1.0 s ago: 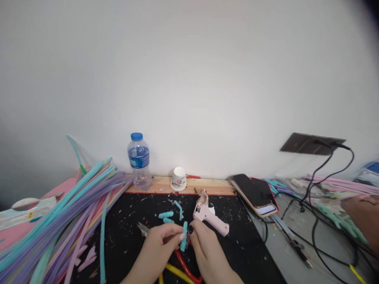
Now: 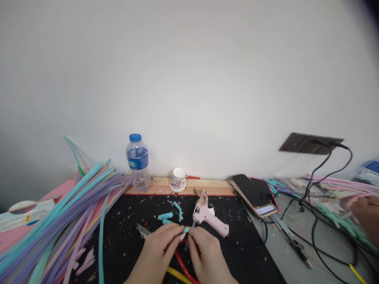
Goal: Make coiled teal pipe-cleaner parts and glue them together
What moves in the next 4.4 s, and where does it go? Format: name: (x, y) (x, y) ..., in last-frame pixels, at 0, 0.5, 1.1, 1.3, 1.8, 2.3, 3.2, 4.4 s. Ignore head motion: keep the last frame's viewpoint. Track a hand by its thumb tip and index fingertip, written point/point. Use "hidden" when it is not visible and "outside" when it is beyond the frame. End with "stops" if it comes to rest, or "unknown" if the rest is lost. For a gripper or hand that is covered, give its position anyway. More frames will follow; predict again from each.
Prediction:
coiled teal pipe-cleaner part: (186, 231) (184, 232) (183, 233) (185, 231) (188, 232) (186, 242) (184, 247) (179, 224)
left hand: (179, 235)/(187, 230) (180, 237)/(189, 234) (182, 235)/(190, 239) (183, 237)/(193, 225) (184, 239)/(189, 243) (188, 239)/(186, 252) (189, 239)/(188, 256) (178, 226)/(182, 227)
right hand: (192, 238)/(182, 239) (189, 241)/(182, 247) (192, 240)/(186, 250) (192, 235)/(186, 244) (192, 234)/(193, 244) (191, 236)/(193, 250) (191, 241)/(186, 251) (207, 221)/(203, 207)

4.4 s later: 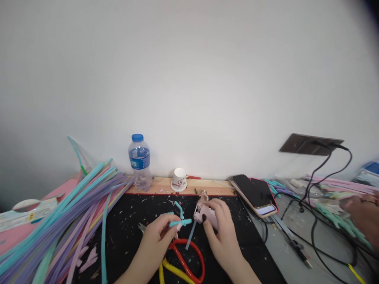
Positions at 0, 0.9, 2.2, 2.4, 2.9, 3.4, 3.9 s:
coiled teal pipe-cleaner part: (180, 223) (181, 231) (171, 215) (170, 216) (170, 216) (169, 214) (167, 213)
pink hot glue gun: (207, 215) (207, 215) (205, 216) (204, 218) (203, 219) (200, 223) (197, 228)
left hand: (179, 225)/(183, 226) (186, 227)/(183, 231) (173, 215)/(174, 214) (173, 216)/(174, 215) (174, 217)/(174, 216) (173, 213)/(173, 213) (171, 211)/(171, 212)
right hand: (208, 220)/(204, 206) (195, 233)/(196, 246) (201, 224)/(201, 220) (199, 225)/(199, 223) (199, 225)/(196, 215) (196, 234)/(201, 233) (197, 226)/(196, 223)

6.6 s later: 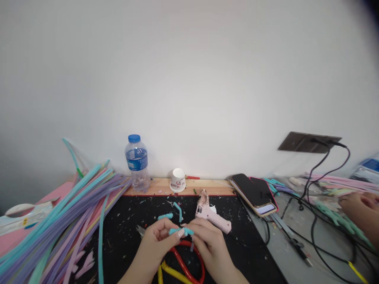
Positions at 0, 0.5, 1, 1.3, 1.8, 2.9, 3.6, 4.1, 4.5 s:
left hand: (184, 231)/(178, 236) (185, 231)/(178, 236) (185, 232)/(179, 237) (184, 233)/(179, 237) (183, 234)/(179, 238) (182, 235)/(181, 242) (181, 233)/(181, 236) (182, 232)/(187, 232) (182, 233)/(186, 236)
right hand: (193, 234)/(180, 229) (191, 234)/(180, 229) (190, 235)/(181, 229) (189, 237)/(182, 229) (188, 235)/(182, 229) (187, 235)/(183, 232) (189, 234)/(188, 236) (189, 235)/(187, 235) (188, 235)/(188, 238)

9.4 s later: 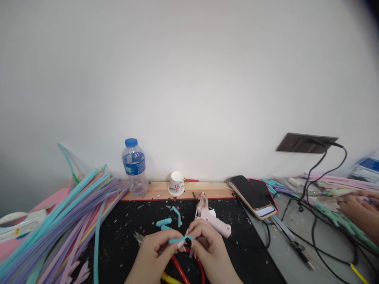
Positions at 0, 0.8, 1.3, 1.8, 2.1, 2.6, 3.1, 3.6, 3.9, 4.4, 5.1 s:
coiled teal pipe-cleaner part: (181, 239) (180, 240) (180, 237) (163, 216) (160, 211) (161, 210) (163, 211) (165, 213) (172, 219) (174, 223) (175, 229)
short bent teal pipe-cleaner strip: (178, 214) (178, 214) (178, 214) (178, 214) (178, 214) (178, 214) (179, 220) (187, 231) (197, 237) (199, 222) (196, 232)
left hand: (181, 242)/(186, 248) (181, 242)/(186, 246) (182, 239)/(186, 243) (164, 218)/(165, 214) (157, 213)/(158, 208) (158, 213)/(156, 211) (159, 215)/(158, 211) (162, 217)/(165, 220) (167, 220)/(167, 217) (172, 224)/(173, 224) (175, 226)/(176, 230)
right hand: (190, 241)/(190, 244) (190, 240)/(190, 246) (190, 239)/(190, 244) (198, 231)/(192, 231) (199, 230)/(196, 238) (191, 235)/(181, 230) (193, 233)/(182, 229) (201, 228)/(191, 225) (203, 230)/(194, 229) (197, 222)/(199, 217) (199, 228)/(200, 225)

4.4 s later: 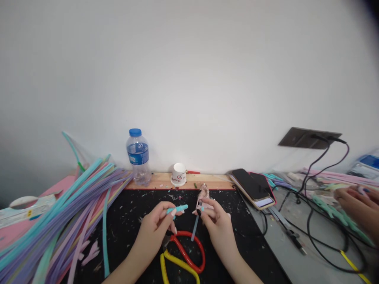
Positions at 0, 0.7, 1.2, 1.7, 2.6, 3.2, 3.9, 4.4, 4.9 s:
coiled teal pipe-cleaner part: (177, 209) (178, 215) (180, 225) (180, 228) (181, 230) (179, 229) (180, 230) (181, 225) (181, 223)
short bent teal pipe-cleaner strip: (201, 209) (199, 217) (195, 223) (193, 224) (193, 230) (189, 230) (186, 231) (187, 226) (187, 224)
left hand: (175, 211)/(176, 210) (178, 212)/(179, 216) (181, 216)/(181, 228) (182, 218)/(182, 230) (183, 219)/(182, 232) (183, 219)/(182, 231) (183, 219)/(182, 232) (184, 227)/(185, 221) (183, 226)/(186, 216)
right hand: (199, 210)/(201, 205) (202, 214)/(202, 212) (197, 218)/(199, 215) (191, 223)/(193, 214) (189, 231)/(193, 232) (190, 229)/(191, 229) (193, 228)/(187, 234) (194, 225)/(188, 230) (194, 224)/(187, 227)

